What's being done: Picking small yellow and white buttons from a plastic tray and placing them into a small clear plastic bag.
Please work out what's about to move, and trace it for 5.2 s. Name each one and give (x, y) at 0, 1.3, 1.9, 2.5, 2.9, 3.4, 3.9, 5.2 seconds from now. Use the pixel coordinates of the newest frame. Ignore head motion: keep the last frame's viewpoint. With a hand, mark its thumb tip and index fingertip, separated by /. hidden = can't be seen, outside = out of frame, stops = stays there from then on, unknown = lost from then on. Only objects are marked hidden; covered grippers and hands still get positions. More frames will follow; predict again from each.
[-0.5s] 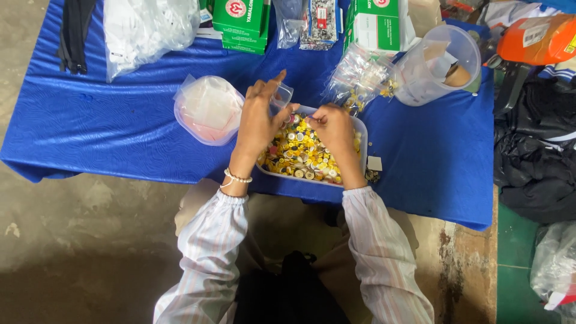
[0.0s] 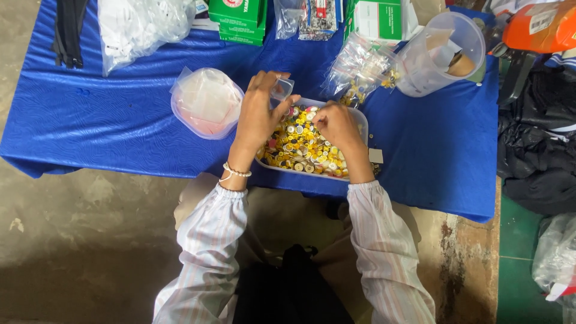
small clear plastic bag: (282, 90) (282, 92) (292, 100) (292, 100) (297, 100) (284, 94) (289, 97) (282, 90)
small blue button: hidden (306, 126) (319, 98) (303, 97) hidden hidden hidden hidden
left hand: (299, 98)/(288, 77) (295, 100)/(289, 89) (295, 114)/(293, 97) (299, 113)/(295, 97) (302, 114)/(302, 98) (291, 108)/(287, 91) (292, 111)/(290, 94) (289, 103)/(280, 83)
right hand: (317, 124)/(312, 125) (307, 131)/(306, 123) (317, 104)/(315, 96) (305, 102)/(306, 90) (317, 92)/(319, 86) (303, 133)/(302, 129) (303, 128)/(299, 130) (262, 147)/(260, 128)

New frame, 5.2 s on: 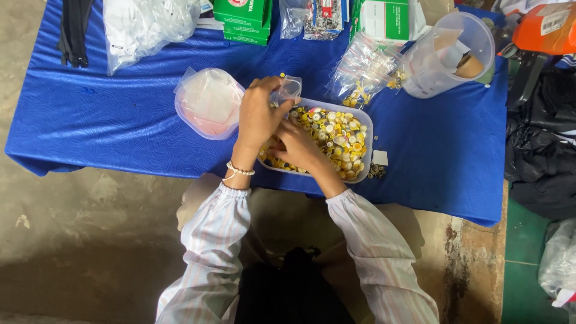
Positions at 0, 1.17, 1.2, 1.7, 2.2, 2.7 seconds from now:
small clear plastic bag: (287, 91) (287, 89) (287, 88) (286, 87) (304, 109) (289, 94)
small blue button: hidden hidden hidden (299, 120) (324, 103) hidden
left hand: (294, 104)/(286, 84) (293, 101)/(284, 82) (292, 101)/(283, 81) (293, 99)/(286, 81) (299, 122)/(302, 102) (291, 103)/(291, 83)
right hand: (266, 148)/(264, 128) (297, 115)/(297, 110) (297, 115)/(297, 109) (301, 124)/(300, 120) (327, 114)/(327, 106) (309, 115)/(303, 112)

